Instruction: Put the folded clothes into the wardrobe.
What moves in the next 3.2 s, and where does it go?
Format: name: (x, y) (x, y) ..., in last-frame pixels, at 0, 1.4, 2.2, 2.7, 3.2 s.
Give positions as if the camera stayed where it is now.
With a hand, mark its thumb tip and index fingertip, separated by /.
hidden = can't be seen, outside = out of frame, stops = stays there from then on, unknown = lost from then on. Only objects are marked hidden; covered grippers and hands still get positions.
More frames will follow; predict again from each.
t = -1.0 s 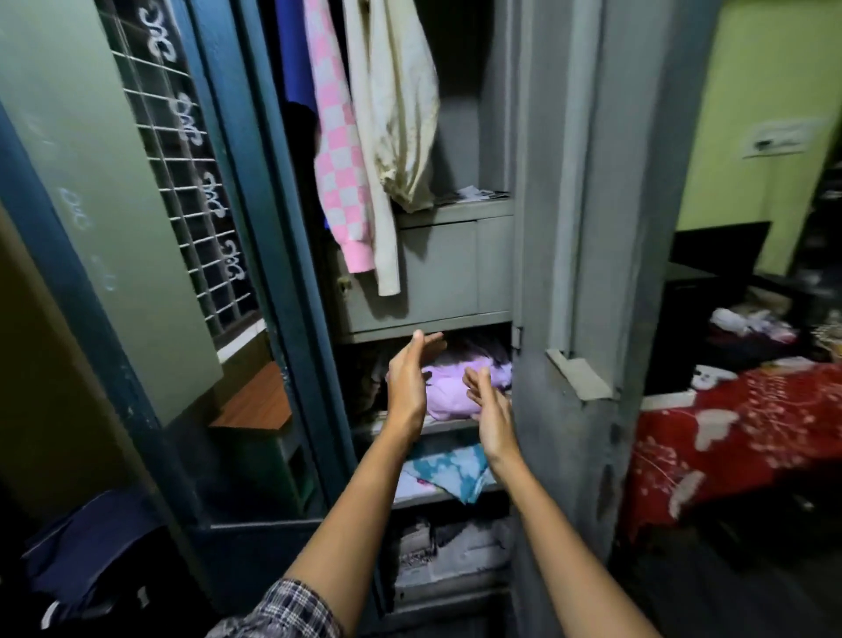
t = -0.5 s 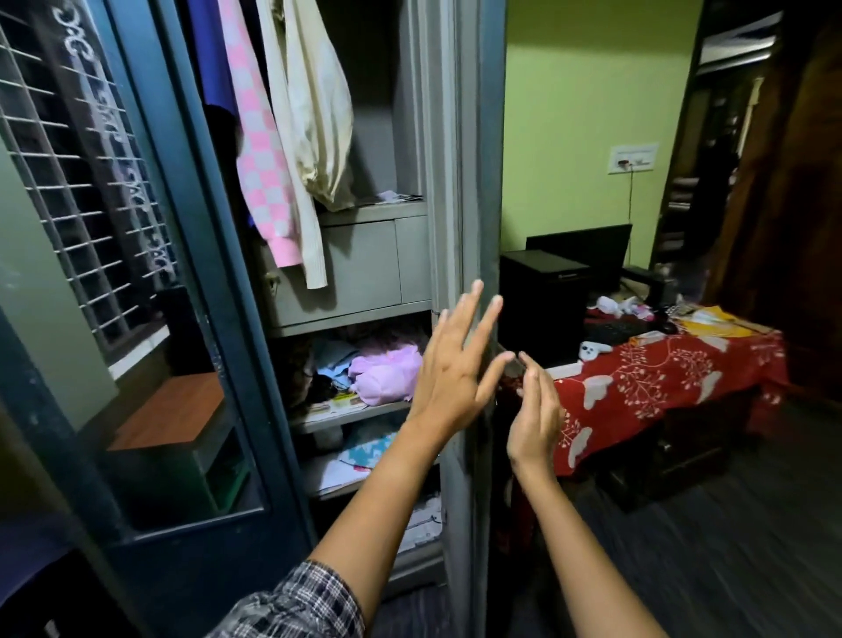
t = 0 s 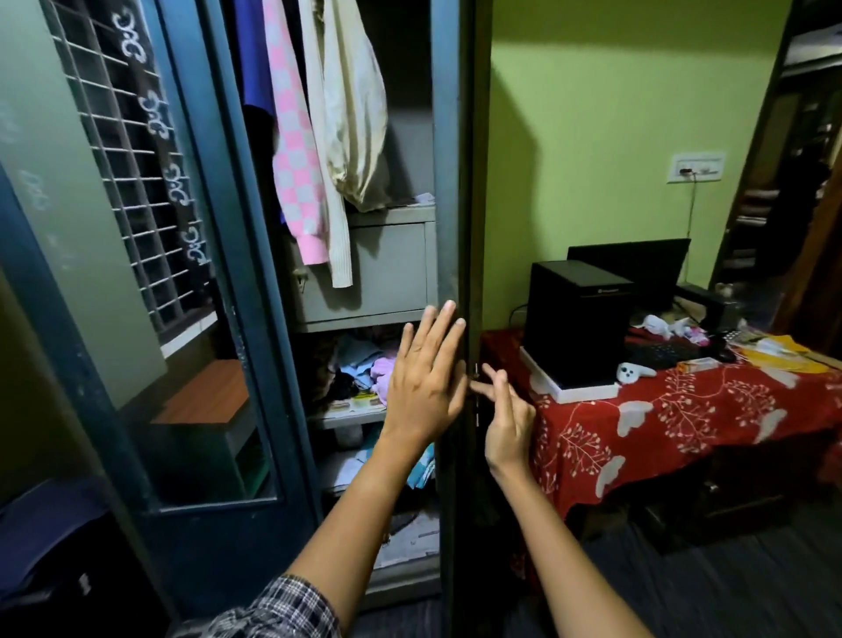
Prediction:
teal metal wardrobe door: (463, 296) (375, 278) stops
left hand: (454, 361)/(454, 313) (291, 315)/(274, 282) (298, 304)/(278, 274) stops
right hand: (499, 377)/(469, 374) (315, 358)/(323, 320) (314, 346)/(324, 312) (326, 345)/(312, 318) (328, 351)/(314, 322)

